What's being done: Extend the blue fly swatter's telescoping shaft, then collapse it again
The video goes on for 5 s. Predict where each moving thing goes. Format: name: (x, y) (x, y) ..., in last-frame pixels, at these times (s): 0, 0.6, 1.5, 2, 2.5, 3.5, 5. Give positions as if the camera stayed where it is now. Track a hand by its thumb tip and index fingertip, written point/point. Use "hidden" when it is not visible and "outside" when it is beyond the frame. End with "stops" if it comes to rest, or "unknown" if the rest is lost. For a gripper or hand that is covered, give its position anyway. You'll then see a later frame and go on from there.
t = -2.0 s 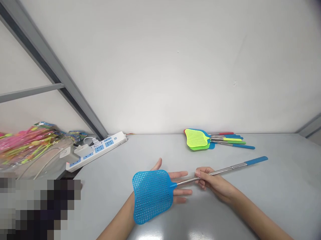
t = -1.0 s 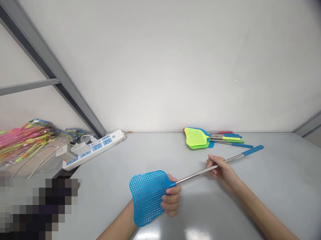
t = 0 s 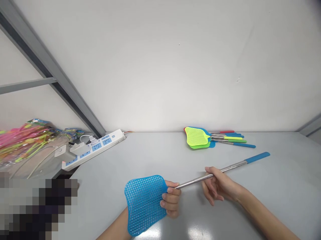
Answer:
blue telescoping fly swatter: (191, 182) (191, 187) (194, 187) (198, 171) (202, 168) stops
left hand: (177, 185)/(167, 192) (182, 188)/(169, 195) (181, 186)/(171, 196) (171, 171)/(184, 175) (155, 154)/(176, 155) (140, 155)/(175, 156) (142, 155)/(178, 158)
right hand: (206, 170)/(218, 196) (201, 174)/(211, 203) (198, 174)/(202, 205) (204, 162)/(211, 179) (207, 159)/(210, 171) (204, 161)/(205, 174) (205, 162)/(203, 183)

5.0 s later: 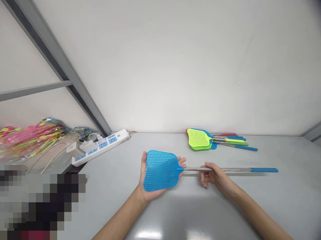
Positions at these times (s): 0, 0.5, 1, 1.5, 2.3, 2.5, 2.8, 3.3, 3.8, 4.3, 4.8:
blue telescoping fly swatter: (202, 169) (202, 170) (202, 169) (209, 164) (210, 165) (210, 165) (208, 165) (209, 167) (206, 168) (208, 169) (210, 170)
left hand: (146, 153)/(180, 157) (147, 152)/(178, 156) (148, 152)/(177, 156) (156, 152)/(175, 156) (166, 160)/(167, 156) (166, 160)/(164, 154) (170, 163)/(174, 160) (172, 166)/(175, 164) (171, 165)/(173, 163) (173, 167)/(175, 165) (175, 168)/(177, 167)
right hand: (206, 162)/(204, 182) (206, 162)/(204, 182) (206, 163)/(203, 183) (211, 158)/(217, 175) (210, 158)/(216, 175) (210, 158)/(216, 175) (210, 158)/(216, 175) (208, 161)/(214, 179) (207, 162)/(215, 180) (206, 164)/(214, 181) (204, 165)/(212, 183)

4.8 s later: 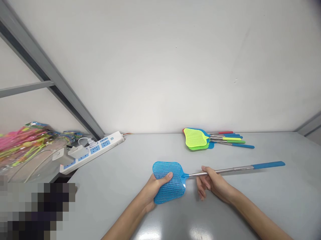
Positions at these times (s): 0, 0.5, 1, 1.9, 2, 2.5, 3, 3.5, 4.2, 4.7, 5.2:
blue telescoping fly swatter: (208, 173) (208, 173) (208, 170) (205, 173) (203, 175) (191, 186) (193, 182) (201, 169) (206, 171) (202, 169) (196, 165)
left hand: (172, 173)/(174, 171) (172, 173)/(175, 171) (168, 167)/(176, 168) (165, 169)/(179, 168) (166, 171)/(180, 169) (178, 191)/(186, 179) (162, 162)/(183, 168) (130, 160)/(169, 160) (164, 169)/(171, 165) (161, 169)/(170, 163) (139, 154)/(167, 157)
right hand: (202, 167)/(211, 187) (201, 168)/(210, 189) (202, 164)/(206, 183) (200, 166)/(203, 186) (199, 168)/(201, 188) (188, 175)/(195, 206) (193, 172)/(203, 188) (207, 160)/(217, 178) (204, 165)/(211, 185) (206, 160)/(211, 176) (216, 154)/(222, 165)

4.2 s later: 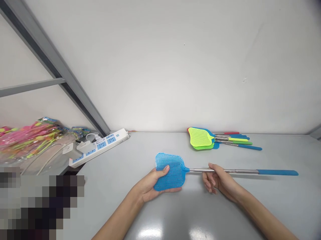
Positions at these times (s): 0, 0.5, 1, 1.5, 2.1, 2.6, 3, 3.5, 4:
blue telescoping fly swatter: (212, 171) (208, 168) (201, 164) (187, 178) (180, 194) (179, 199) (179, 203) (177, 207) (173, 210)
left hand: (169, 167)/(176, 163) (166, 166)/(175, 161) (145, 150)/(172, 155) (163, 161)/(183, 166) (178, 171)/(198, 180) (188, 192)/(200, 186) (187, 194)/(196, 205) (187, 197)/(188, 209) (188, 197)/(192, 211)
right hand: (209, 164)/(216, 184) (212, 160)/(217, 176) (222, 154)/(228, 165) (211, 159)/(215, 173) (202, 164)/(207, 181) (204, 163)/(211, 183) (205, 171)/(219, 190) (203, 176)/(215, 198) (193, 181)/(195, 210)

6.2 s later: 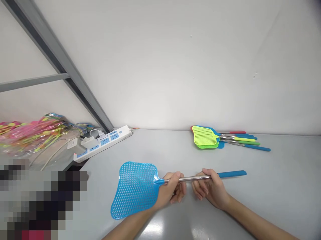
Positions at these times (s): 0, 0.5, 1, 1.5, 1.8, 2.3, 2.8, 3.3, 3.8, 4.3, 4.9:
blue telescoping fly swatter: (180, 180) (178, 184) (180, 185) (179, 189) (180, 191) (178, 187) (184, 172) (186, 172) (184, 174) (185, 173) (181, 174)
left hand: (182, 172)/(185, 193) (183, 175)/(188, 197) (186, 177)/(195, 196) (187, 179)/(196, 200) (187, 181)/(193, 201) (186, 178)/(192, 198) (179, 168)/(186, 182) (170, 165)/(178, 176) (163, 165)/(175, 176) (160, 164)/(170, 171) (160, 166)/(177, 172)
right hand: (202, 169)/(210, 192) (199, 172)/(206, 200) (198, 172)/(203, 205) (197, 176)/(203, 210) (196, 178)/(206, 211) (195, 174)/(200, 205) (200, 166)/(208, 187) (201, 166)/(208, 187) (200, 168)/(208, 189) (204, 168)/(208, 191) (201, 170)/(207, 195)

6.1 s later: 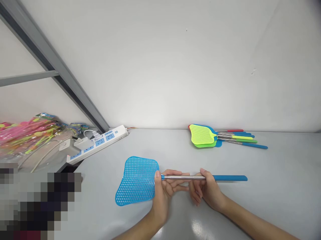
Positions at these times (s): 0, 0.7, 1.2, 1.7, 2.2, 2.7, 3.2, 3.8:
blue telescoping fly swatter: (180, 177) (181, 178) (182, 180) (183, 180) (183, 179) (182, 175) (179, 172) (180, 170)
left hand: (160, 170)/(181, 174) (162, 172)/(183, 176) (163, 173)/(184, 177) (165, 174)/(186, 176) (165, 173)/(186, 175) (163, 168)/(181, 172) (158, 165)/(175, 166) (159, 162)/(171, 160)
right hand: (198, 168)/(203, 195) (198, 169)/(200, 198) (199, 170)/(197, 200) (198, 169)/(196, 200) (197, 169)/(195, 198) (197, 167)/(195, 193) (203, 163)/(202, 184) (201, 167)/(202, 185)

